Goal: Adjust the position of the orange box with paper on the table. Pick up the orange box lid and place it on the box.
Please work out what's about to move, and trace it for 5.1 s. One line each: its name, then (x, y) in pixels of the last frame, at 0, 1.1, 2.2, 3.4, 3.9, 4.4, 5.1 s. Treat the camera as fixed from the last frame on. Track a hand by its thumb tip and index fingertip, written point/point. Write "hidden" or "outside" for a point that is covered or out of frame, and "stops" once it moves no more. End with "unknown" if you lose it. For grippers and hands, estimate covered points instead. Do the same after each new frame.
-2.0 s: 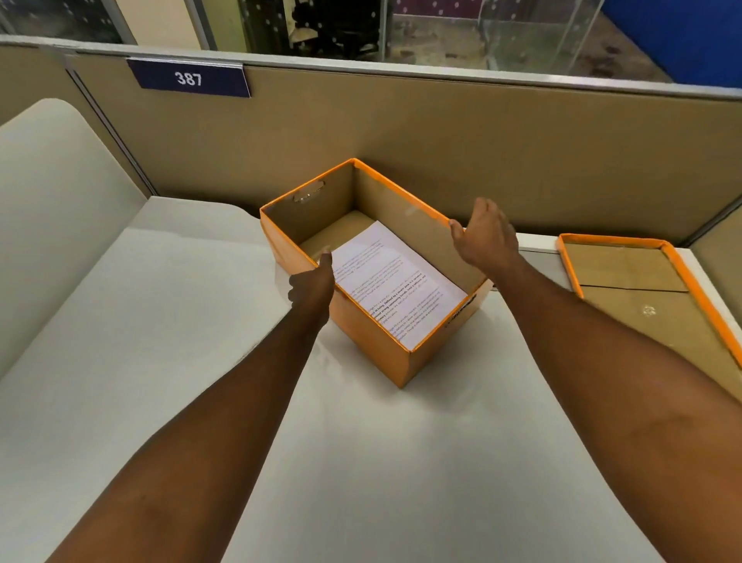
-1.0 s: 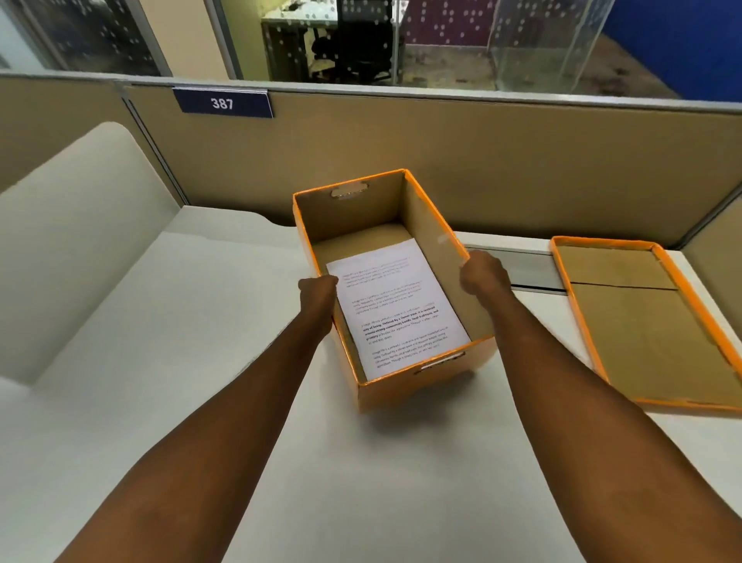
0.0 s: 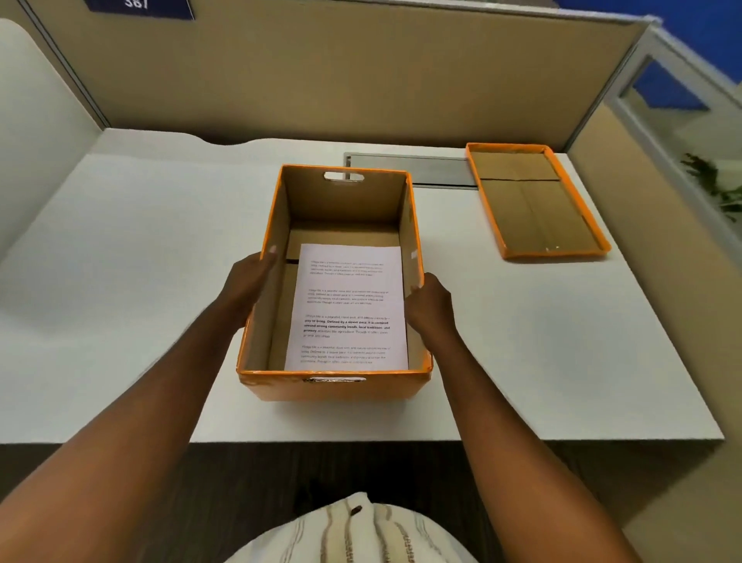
orange cardboard box with paper: (341, 284) (344, 300) (329, 298) (280, 282) stops
orange box lid: (533, 200) (533, 200) (533, 200) (533, 200) (533, 200) (527, 210) (513, 227)
left hand: (276, 247)/(278, 262) (272, 256)/(273, 283) (271, 257)/(267, 290) (483, 237)/(475, 253) (503, 207)/(496, 221) (499, 212)/(500, 218) (474, 217)/(483, 226)
right hand: (408, 295)/(414, 286) (399, 309)/(411, 295) (397, 306)/(406, 291) (523, 252)/(533, 256) (577, 211)/(595, 214) (574, 216)/(592, 221) (579, 246)/(589, 253)

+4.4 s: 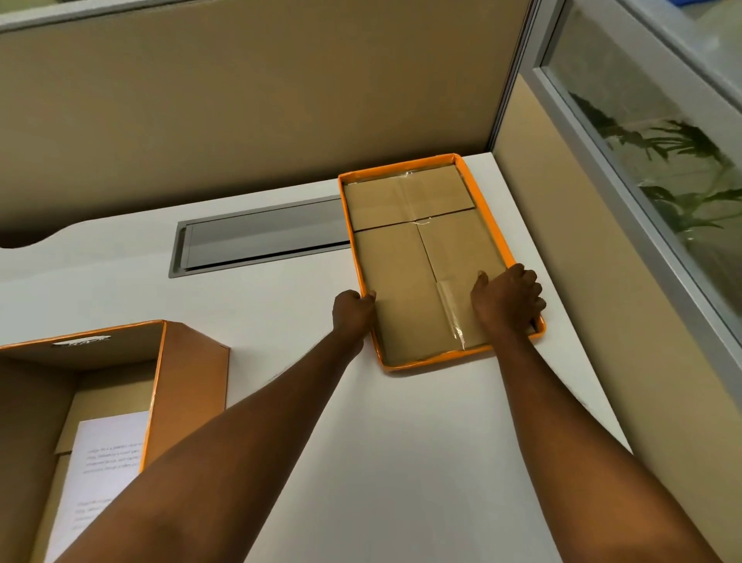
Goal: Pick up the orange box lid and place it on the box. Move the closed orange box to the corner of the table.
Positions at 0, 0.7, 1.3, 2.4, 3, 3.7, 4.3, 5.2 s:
orange box lid: (431, 261) (388, 327) (206, 396) outside hidden outside outside (16, 532)
left hand: (371, 295)/(371, 306) (293, 353)/(312, 361) (15, 437)/(53, 438) unknown
right hand: (487, 275)/(518, 275) (472, 365)/(496, 365) (300, 477)/(313, 460) unknown

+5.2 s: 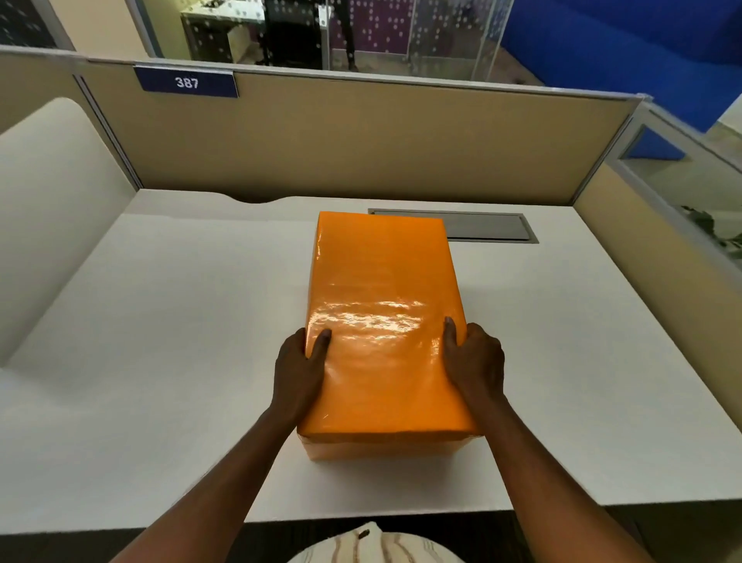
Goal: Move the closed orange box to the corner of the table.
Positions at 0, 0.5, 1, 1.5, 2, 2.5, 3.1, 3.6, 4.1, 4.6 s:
orange cardboard box with paper: (385, 447) (385, 447) (385, 447) (385, 447) (385, 447) (385, 447) (385, 447) (384, 443) (389, 448) (324, 391)
orange box lid: (385, 323) (387, 328) (385, 328) (382, 331) (382, 333) (385, 325) (382, 325) (383, 326) (388, 331) (322, 284)
left hand: (324, 329)/(325, 333) (332, 330)/(296, 312) (336, 250)/(319, 236) (335, 244)/(316, 230) (337, 247)/(317, 231) (327, 253)/(318, 261) (323, 327)/(319, 314) (323, 329)/(317, 320) (315, 368)/(303, 349) (250, 319)/(234, 296)
right hand: (450, 319)/(459, 334) (448, 321)/(468, 323) (410, 258)/(437, 234) (407, 248)/(427, 230) (406, 249)/(426, 231) (438, 248)/(450, 241) (445, 332)/(456, 323) (445, 333)/(459, 332) (470, 357)/(461, 341) (389, 304)/(388, 296)

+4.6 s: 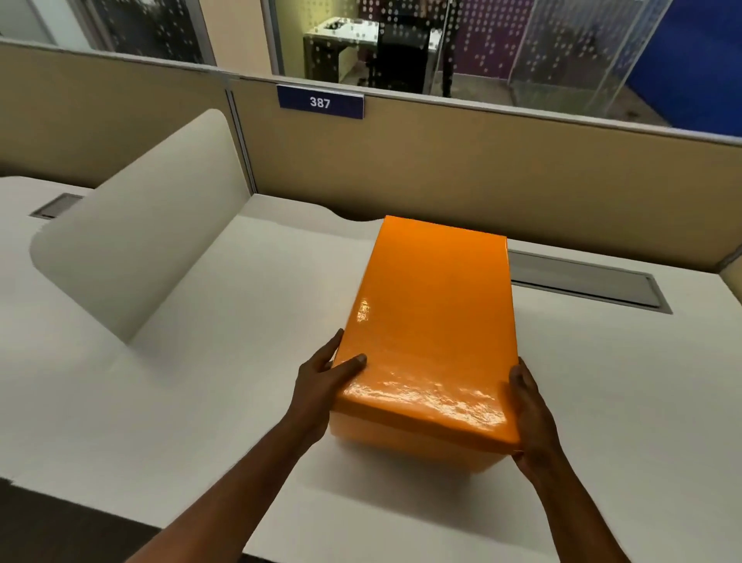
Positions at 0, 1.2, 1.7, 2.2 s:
orange cardboard box with paper: (415, 443) (233, 261) stops
orange box lid: (434, 327) (248, 183) (242, 183) (233, 182)
left hand: (356, 352)/(342, 322) (188, 206)/(185, 201) (192, 206)/(191, 197) (212, 213)/(210, 206)
right hand: (509, 367)/(501, 352) (280, 212)/(302, 211) (268, 216)/(295, 215) (260, 208)/(294, 213)

